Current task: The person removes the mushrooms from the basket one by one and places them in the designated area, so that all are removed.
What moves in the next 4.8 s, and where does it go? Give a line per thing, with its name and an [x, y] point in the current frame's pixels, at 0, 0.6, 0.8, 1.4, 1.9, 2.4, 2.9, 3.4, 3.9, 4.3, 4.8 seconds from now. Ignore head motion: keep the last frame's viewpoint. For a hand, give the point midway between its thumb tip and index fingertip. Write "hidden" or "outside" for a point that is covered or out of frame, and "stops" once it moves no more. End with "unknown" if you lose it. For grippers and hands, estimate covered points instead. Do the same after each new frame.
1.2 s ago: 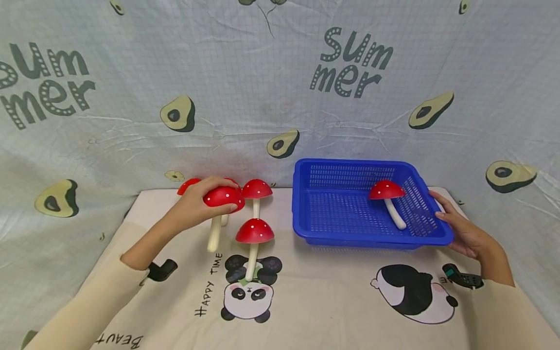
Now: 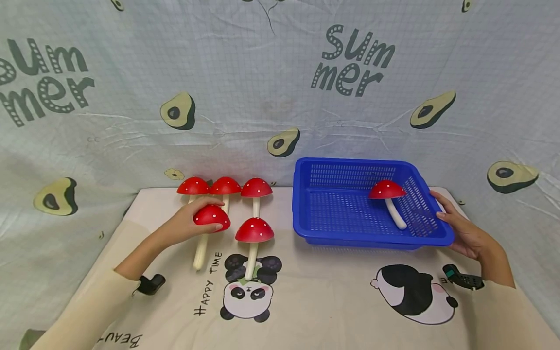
red-capped toy mushroom: [209, 227] [210, 233] [211, 234] [210, 239] stops
left hand: [218, 215] [219, 224] [218, 225] [215, 232] [218, 231] [221, 232] [219, 235] [218, 227] [227, 208] [266, 194] [323, 188]

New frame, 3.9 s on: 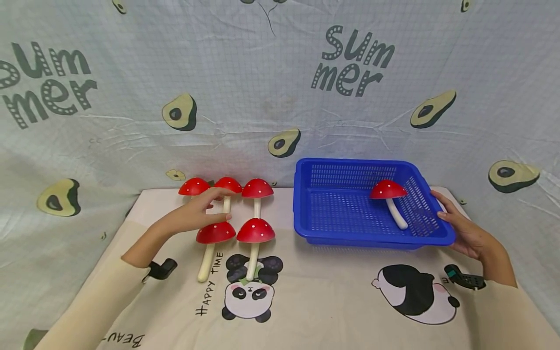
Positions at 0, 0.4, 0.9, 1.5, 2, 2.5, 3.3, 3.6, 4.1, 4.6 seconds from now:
red-capped toy mushroom: [389, 198] [389, 198] [389, 198] [389, 198] [389, 198] [390, 199] [384, 197] [377, 187] [365, 176] [322, 165]
left hand: [228, 209] [267, 194] [324, 188] [367, 181] [382, 180] [394, 188] [394, 190] [387, 184] [376, 169] [333, 153]

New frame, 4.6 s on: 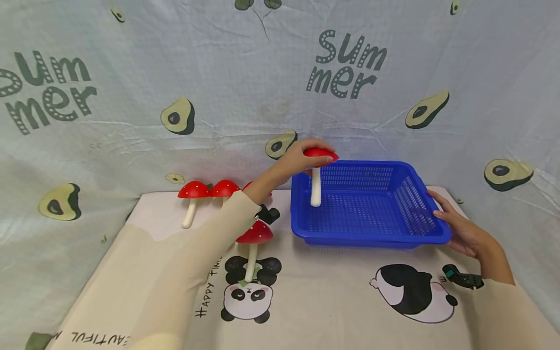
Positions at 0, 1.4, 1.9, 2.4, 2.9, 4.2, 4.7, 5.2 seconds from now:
red-capped toy mushroom: [318, 166] [284, 187] [266, 192] [236, 195] [214, 196] [166, 222] [164, 233] [169, 237]
left hand: [329, 155] [294, 173] [276, 178] [244, 181] [221, 182] [173, 208] [172, 219] [178, 226]

